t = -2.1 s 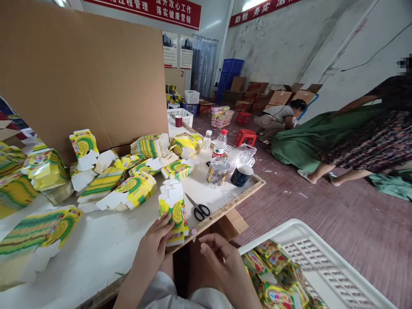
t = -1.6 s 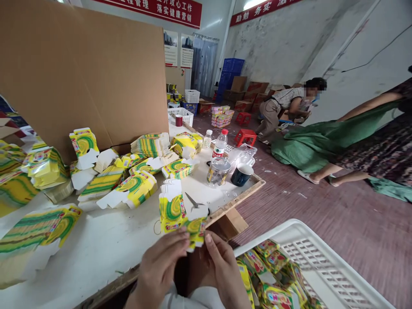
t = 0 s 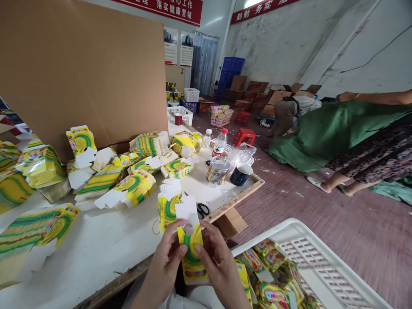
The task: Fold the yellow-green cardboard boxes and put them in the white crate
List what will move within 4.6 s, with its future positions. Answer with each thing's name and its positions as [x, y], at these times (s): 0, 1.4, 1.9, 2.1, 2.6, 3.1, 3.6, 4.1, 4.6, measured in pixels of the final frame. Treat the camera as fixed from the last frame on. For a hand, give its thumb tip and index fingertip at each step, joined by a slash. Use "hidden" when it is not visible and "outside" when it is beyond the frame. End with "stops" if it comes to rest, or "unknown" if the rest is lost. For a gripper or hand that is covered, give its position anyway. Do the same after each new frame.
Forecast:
yellow-green cardboard box: [192, 249] [194, 262] [193, 261] [194, 262] [195, 267] [194, 268] hidden hidden hidden
yellow-green cardboard box: [169, 207] [169, 207] [169, 207] [169, 207] [169, 207] [169, 207] [172, 209] [171, 210] [184, 237]
left hand: [185, 242]/[184, 222] [192, 252]/[195, 230] [192, 252]/[194, 230] [193, 253]/[195, 231] [193, 254]/[197, 230] [192, 246]/[198, 233] [174, 231]/[178, 218] [163, 232]/[172, 224] [174, 238]/[175, 219]
right hand: [199, 244]/[198, 222] [200, 249]/[197, 231] [195, 248]/[196, 227] [202, 242]/[198, 228] [204, 241]/[196, 236] [200, 243]/[195, 238] [269, 243]/[271, 247] [201, 239]/[192, 242] [198, 242]/[195, 231]

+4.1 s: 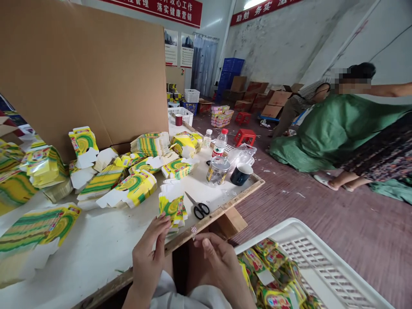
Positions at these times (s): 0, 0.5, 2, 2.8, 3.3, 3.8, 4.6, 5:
yellow-green cardboard box: [173, 208] [187, 235] [202, 263] [198, 254] [197, 257] [204, 263] [258, 296] [258, 296]
yellow-green cardboard box: hidden [172, 207] [172, 207] [172, 207] [172, 207] [172, 207] [196, 214] [187, 244]
left hand: [165, 230]/[174, 223] [175, 236]/[177, 218] [194, 255]/[195, 233] [195, 247]/[196, 228] [195, 250]/[196, 228] [199, 250]/[201, 230] [186, 250]/[197, 242] [178, 239]/[189, 223]
right hand: [203, 237]/[194, 241] [199, 240]/[196, 229] [208, 238]/[201, 239] [202, 245]/[201, 229] [199, 244]/[202, 229] [215, 238]/[212, 239] [208, 228]/[197, 226] [199, 241]/[198, 238]

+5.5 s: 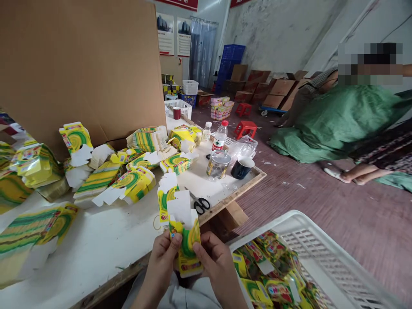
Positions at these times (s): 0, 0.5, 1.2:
yellow-green cardboard box: [186, 239] [195, 244] [201, 259]
left hand: [184, 232]/[187, 239] [189, 237]/[184, 214] [196, 250]/[196, 223]
right hand: [194, 242]/[194, 247] [202, 239]/[202, 219] [210, 232]/[206, 217]

